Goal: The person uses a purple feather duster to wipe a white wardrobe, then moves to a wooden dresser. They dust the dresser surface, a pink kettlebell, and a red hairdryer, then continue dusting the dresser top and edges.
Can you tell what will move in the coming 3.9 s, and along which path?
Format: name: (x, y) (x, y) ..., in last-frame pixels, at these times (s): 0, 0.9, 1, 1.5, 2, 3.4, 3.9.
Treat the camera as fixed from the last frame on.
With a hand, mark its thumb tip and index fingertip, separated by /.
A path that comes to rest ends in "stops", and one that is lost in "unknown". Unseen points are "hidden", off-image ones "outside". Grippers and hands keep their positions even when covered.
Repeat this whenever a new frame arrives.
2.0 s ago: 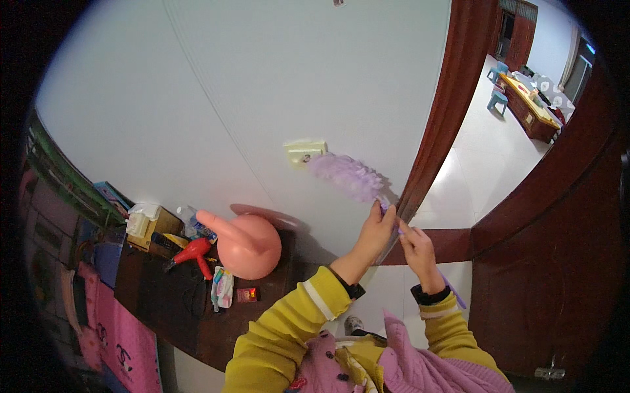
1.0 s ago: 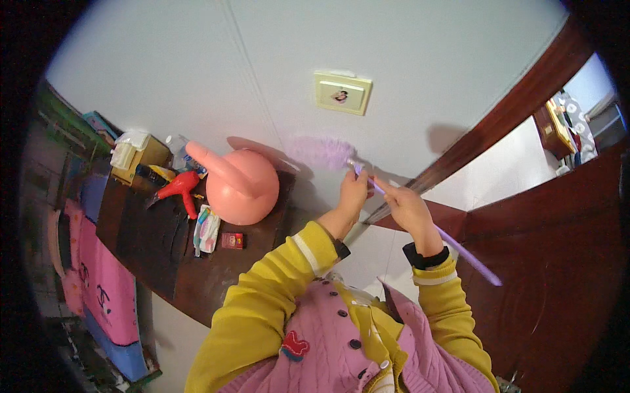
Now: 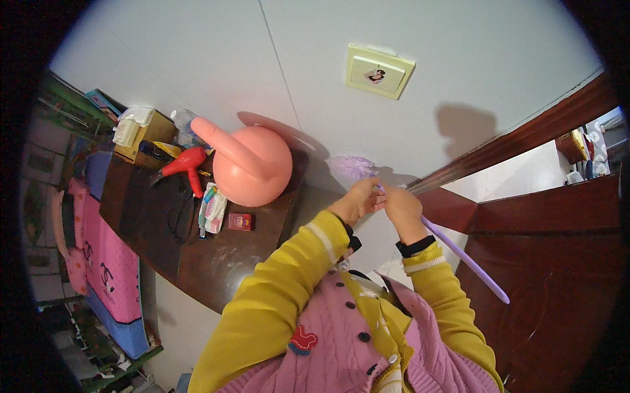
purple feather duster: (354, 169) (416, 159) (413, 178) (373, 167) (300, 201) (265, 236) (258, 313)
left hand: (378, 176)/(384, 184) (455, 209)/(450, 209) (445, 206)/(445, 208) (411, 194)/(413, 199) (328, 200)/(335, 207) (237, 254)/(233, 248) (235, 287)/(229, 280)
right hand: (386, 194)/(383, 186) (457, 226)/(456, 209) (453, 226)/(451, 211) (415, 211)/(410, 199) (342, 220)/(338, 216) (307, 279)/(296, 270) (304, 311)/(291, 305)

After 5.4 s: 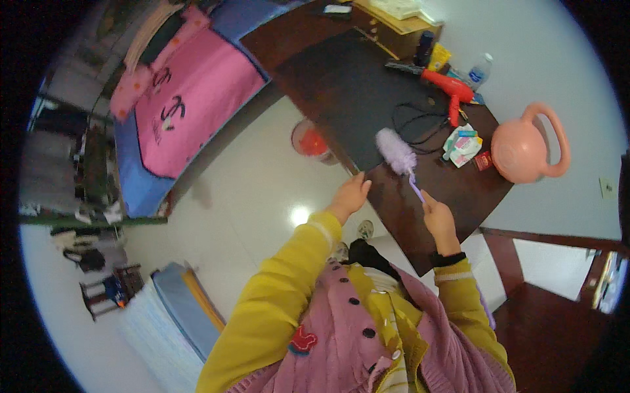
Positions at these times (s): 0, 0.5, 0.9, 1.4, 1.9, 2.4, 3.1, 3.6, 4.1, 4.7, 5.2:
purple feather duster: (398, 153) (395, 139) (380, 123) (378, 92) (469, 91) (480, 96) (480, 114) (491, 97) (468, 96) (443, 121) (487, 157)
red hair dryer: (453, 88) (453, 88) (453, 88) (453, 88) (453, 88) (453, 88) (450, 96) (460, 86) (482, 99) (422, 114) (415, 116)
left hand: (368, 182)/(361, 172) (374, 154)/(368, 149) (358, 122)/(350, 115) (360, 95)/(357, 91) (367, 95)/(363, 92) (412, 85)/(412, 76) (420, 95)/(423, 86) (432, 93)/(436, 83) (433, 90)/(447, 80) (413, 86)/(429, 88) (406, 87)/(421, 90)
right hand: (422, 209)/(419, 197) (417, 190)/(413, 179) (408, 168)/(407, 156) (396, 135)/(400, 126) (449, 128)/(456, 122) (455, 128)/(460, 121) (455, 154)/(462, 150) (466, 148)/(476, 140) (476, 178)/(490, 162) (450, 208)/(459, 193) (456, 207)/(463, 199)

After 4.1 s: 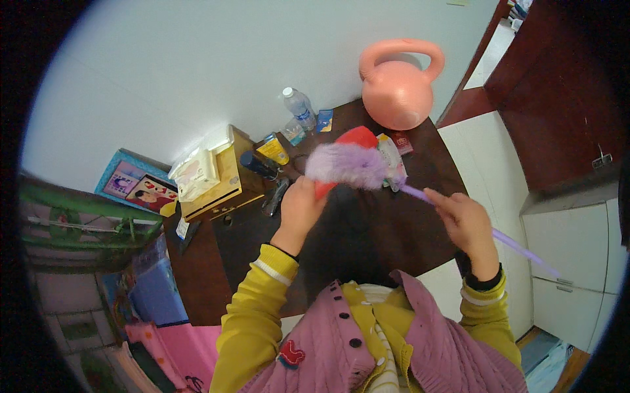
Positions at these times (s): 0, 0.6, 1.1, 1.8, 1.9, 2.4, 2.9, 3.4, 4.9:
purple feather duster: (350, 167) (374, 214) (419, 166) (431, 122) (437, 124) (419, 212) (441, 169) (360, 121) (320, 142)
red hair dryer: (352, 142) (354, 226) (353, 231) (337, 176) (330, 181) (346, 188) (352, 193) stops
left hand: (323, 194)/(315, 172) (313, 214)/(321, 199) (311, 221)/(320, 208) (346, 215)/(336, 209) (345, 216)/(340, 216) (358, 200)/(363, 210) (376, 216)/(377, 223) (362, 233)/(364, 234) (330, 248)/(336, 246)
right hand: (446, 205)/(437, 183) (463, 245)/(453, 228) (459, 227)/(452, 214) (473, 205)/(473, 187) (476, 205)/(476, 189) (461, 244)/(457, 237) (470, 233)/(469, 220) (386, 141)/(384, 140) (351, 153)/(351, 154)

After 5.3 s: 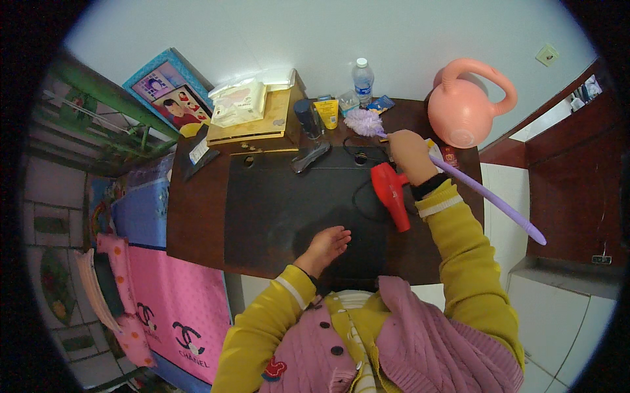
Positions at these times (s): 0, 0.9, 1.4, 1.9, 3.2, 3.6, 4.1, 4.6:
purple feather duster: (365, 123) (329, 184) (332, 187) (336, 199) (297, 184) (275, 212) (283, 228) (331, 218)
dark gray hair clipper: (310, 156) (310, 156) (310, 156) (311, 157) (341, 131) stops
left hand: (339, 227)/(344, 228) (333, 226)/(336, 227) (317, 215)/(322, 214) (300, 178)/(289, 171) (289, 209)/(284, 203) (280, 214)/(273, 204) (273, 218)/(267, 204) (269, 226)/(267, 214)
right hand: (393, 146)/(392, 147) (379, 197)/(366, 194) (385, 209)/(373, 204) (388, 228)/(377, 222) (346, 212)/(337, 204) (330, 228)/(317, 219) (331, 250)/(322, 239) (351, 275)/(344, 260)

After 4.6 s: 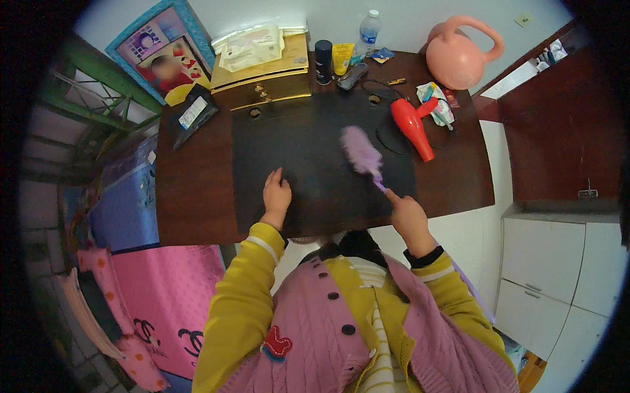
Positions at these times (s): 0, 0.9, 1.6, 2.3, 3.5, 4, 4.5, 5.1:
purple feather duster: (362, 152) (375, 212) (445, 191) (272, 172) (235, 205) (282, 199) (354, 193) (313, 190)
left hand: (284, 180)/(279, 168) (338, 208)/(335, 194) (328, 218)/(328, 195) (255, 198)/(254, 185) (228, 203)/(216, 185) (260, 217)/(265, 194) (317, 243)/(337, 229) (314, 237)/(324, 220)
right hand: (393, 209)/(381, 195) (413, 265)/(404, 252) (449, 247)/(446, 234) (332, 207)/(320, 194) (288, 217)/(274, 209) (326, 243)/(321, 231) (367, 255)/(365, 245) (342, 247)/(340, 236)

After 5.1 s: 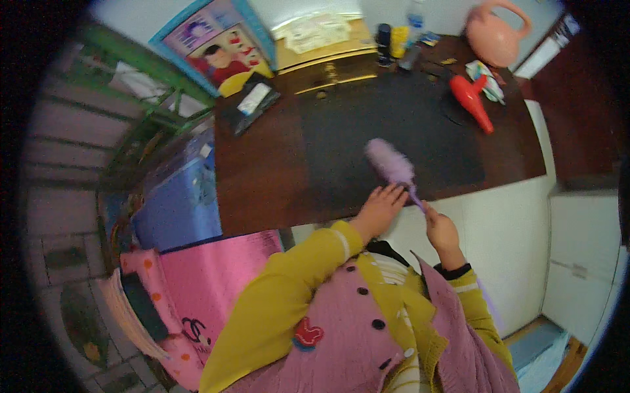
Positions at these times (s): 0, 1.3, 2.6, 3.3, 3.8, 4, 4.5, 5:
purple feather duster: (392, 164) (270, 180) (281, 105) (281, 93) (291, 109) (269, 144) (363, 97) (233, 146)
black plastic parcel with white label: (253, 102) (253, 102) (256, 96) (235, 96) (261, 97) stops
left hand: (395, 212)/(405, 193) (261, 162)/(259, 149) (237, 103)/(239, 108) (212, 113)/(217, 114) (239, 106)/(242, 110) (235, 107)/(239, 110) (256, 134)/(253, 128) (252, 167)/(255, 149)
right hand: (424, 218)/(420, 208) (308, 201)/(301, 192) (306, 129)/(302, 120) (302, 119)/(300, 110) (317, 146)/(313, 136) (318, 157)/(313, 149) (375, 142)/(375, 134) (272, 156)/(267, 152)

